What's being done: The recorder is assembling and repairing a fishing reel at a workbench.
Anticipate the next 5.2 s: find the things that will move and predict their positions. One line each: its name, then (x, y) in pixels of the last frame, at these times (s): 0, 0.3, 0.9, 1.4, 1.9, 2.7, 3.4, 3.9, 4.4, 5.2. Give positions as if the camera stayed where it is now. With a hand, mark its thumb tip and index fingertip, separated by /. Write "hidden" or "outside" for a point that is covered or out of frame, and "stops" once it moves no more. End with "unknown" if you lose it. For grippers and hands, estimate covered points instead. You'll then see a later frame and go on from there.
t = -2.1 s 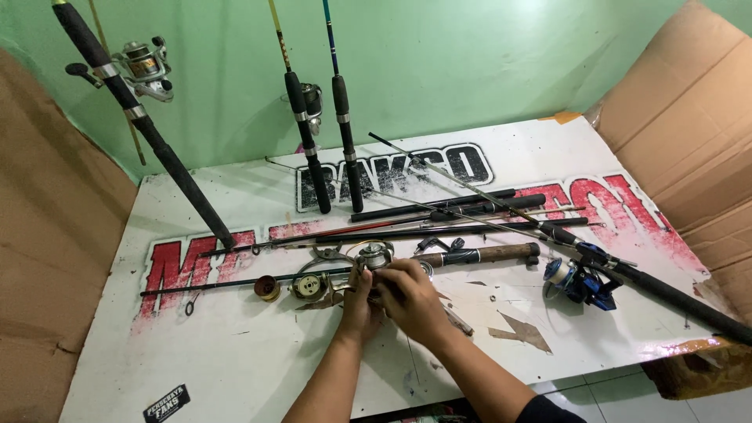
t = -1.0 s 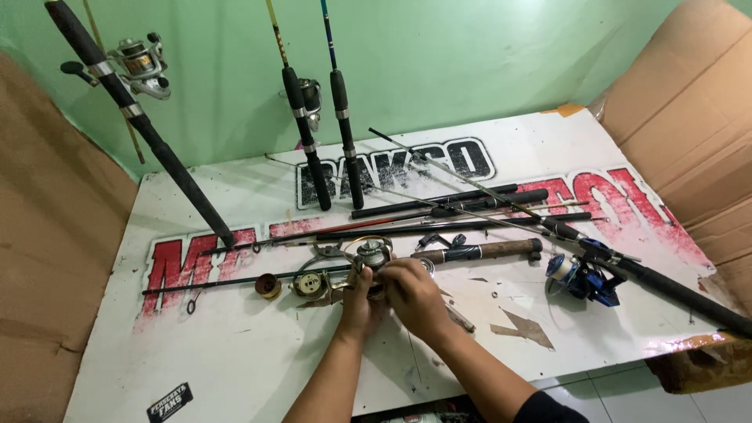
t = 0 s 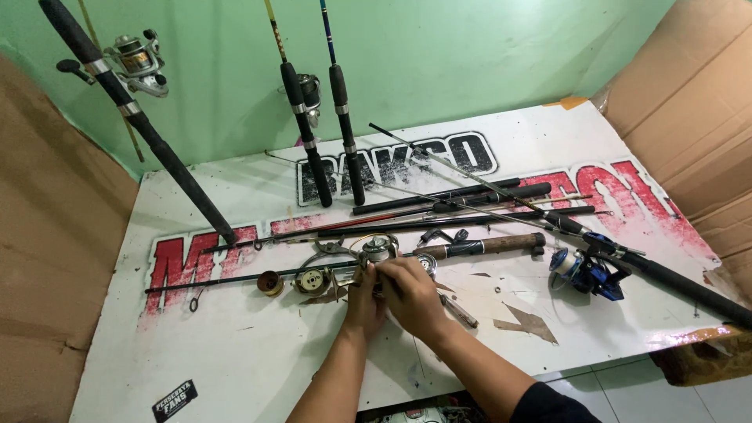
small dark piece of sandpaper: (391, 283) (390, 285) (393, 283) (393, 287) (393, 287) (405, 274) (408, 273) (405, 277) (403, 280) (410, 280)
left hand: (372, 264)/(379, 263) (371, 265)/(380, 261) (375, 266)/(381, 260) (371, 260)/(378, 253) (358, 265)/(380, 253) (366, 268)/(383, 259) (358, 267)/(373, 257) (360, 269)/(372, 261) (355, 267)/(366, 256) (361, 263)/(374, 251)
right hand: (382, 274)/(374, 266) (381, 279)/(373, 268) (383, 275)/(381, 265) (381, 278)/(377, 268) (384, 279)/(380, 270) (395, 264)/(392, 256) (396, 266)/(395, 257) (397, 272)/(394, 264) (392, 274)/(389, 265) (398, 272)/(393, 265)

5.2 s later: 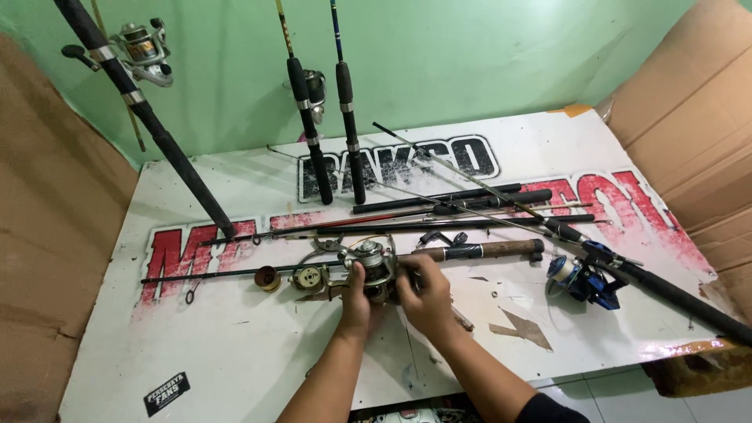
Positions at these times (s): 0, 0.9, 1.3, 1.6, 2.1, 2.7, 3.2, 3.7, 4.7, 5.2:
small dark piece of sandpaper: (410, 280) (397, 287) (398, 291) (399, 283) (397, 291) (402, 284) (402, 279) (403, 290) (406, 286) (411, 275)
right hand: (398, 271)/(394, 264) (397, 267)/(394, 258) (396, 273)/(391, 255) (392, 271)/(392, 261) (392, 271)/(393, 262) (393, 278)/(392, 268) (399, 269)/(399, 257) (392, 288)/(391, 279) (392, 280)/(391, 272) (396, 267)/(396, 259)

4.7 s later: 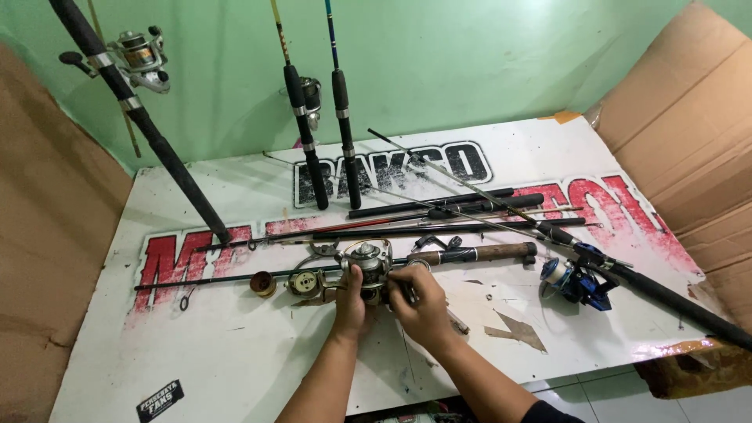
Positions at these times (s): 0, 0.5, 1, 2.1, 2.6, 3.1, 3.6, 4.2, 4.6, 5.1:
small dark piece of sandpaper: (404, 290) (409, 280) (406, 280) (399, 288) (391, 291) (398, 289) (402, 287) (400, 285) (392, 290) (391, 299)
left hand: (362, 265)/(372, 256) (357, 268)/(377, 251) (342, 269)/(373, 254) (350, 271)/(362, 252) (358, 271)/(370, 252) (359, 274)/(372, 257) (362, 276)/(373, 258) (364, 273)/(374, 258) (361, 273)/(365, 257) (354, 277)/(365, 264)
right hand: (390, 284)/(389, 276) (394, 271)/(395, 263) (396, 271)/(394, 263) (385, 280)/(383, 273) (381, 282)/(377, 276) (387, 280)/(382, 275) (390, 278)/(387, 271) (387, 279)/(382, 273) (384, 286)/(379, 278) (383, 290)/(375, 283)

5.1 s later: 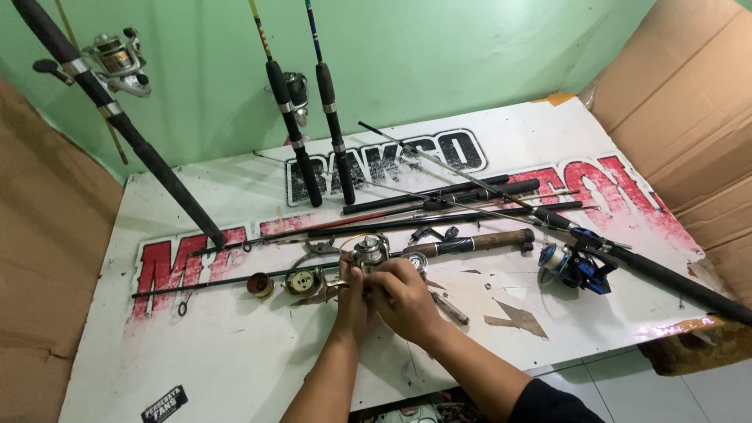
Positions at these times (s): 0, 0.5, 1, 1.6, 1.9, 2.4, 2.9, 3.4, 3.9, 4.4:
silver spinning fishing reel: (369, 256) (366, 262) (367, 262) (367, 263) (366, 264) (366, 265) (365, 265) (366, 264) (362, 267) (364, 272)
small dark piece of sandpaper: (384, 293) (389, 286) (394, 278) (387, 285) (387, 284) (392, 282) (392, 283) (387, 289) (383, 300) (388, 300)
right hand: (376, 284)/(367, 278) (379, 277)/(374, 272) (383, 268)/(378, 262) (376, 276)/(369, 271) (376, 274)/(368, 268) (375, 273)/(373, 266) (381, 273)/(375, 268) (377, 285)/(369, 275) (375, 290)/(363, 284) (382, 290)/(371, 282)

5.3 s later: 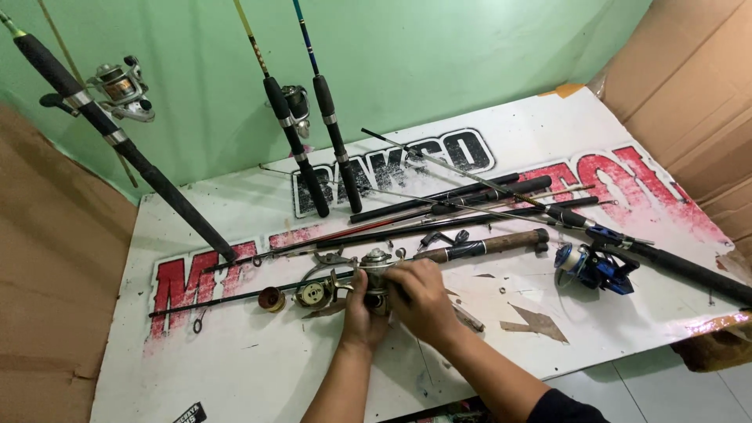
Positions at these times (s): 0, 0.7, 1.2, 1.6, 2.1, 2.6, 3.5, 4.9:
left hand: (359, 273)/(384, 272) (360, 273)/(371, 267) (361, 273)/(375, 267) (359, 273)/(371, 268) (359, 272)/(369, 262) (356, 274)/(370, 261) (355, 271)/(369, 267) (368, 273)/(384, 272)
right hand: (387, 281)/(387, 274) (389, 286)/(384, 277) (382, 279)/(380, 276) (383, 287)/(381, 283) (378, 293)/(375, 283) (382, 279)/(380, 274) stops

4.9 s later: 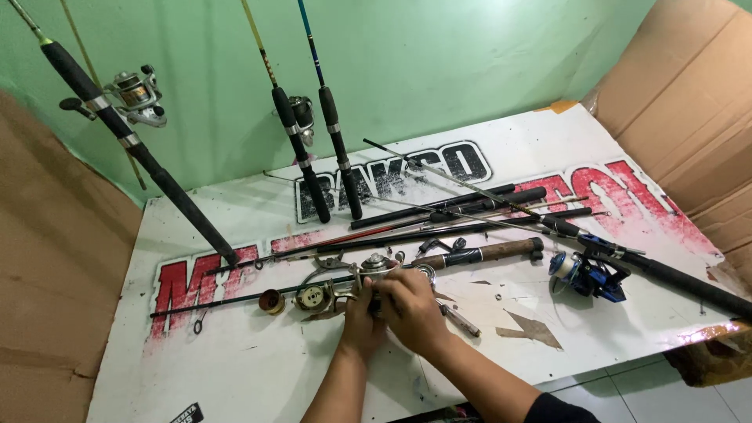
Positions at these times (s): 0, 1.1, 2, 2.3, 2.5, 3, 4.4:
small dark piece of sandpaper: (389, 301) (400, 301) (401, 301) (399, 302) (401, 299) (399, 310) (421, 289)
left hand: (365, 283)/(381, 282) (356, 281)/(371, 273) (351, 283)/(372, 277) (350, 281)/(369, 272) (350, 280)/(371, 268) (352, 286)/(373, 282) (400, 315)/(381, 272)
right hand: (379, 294)/(376, 285) (397, 279)/(397, 271) (390, 289)/(386, 286) (386, 295)/(384, 290) (388, 292)/(383, 284) (389, 293)/(388, 286) (402, 278)/(398, 269)

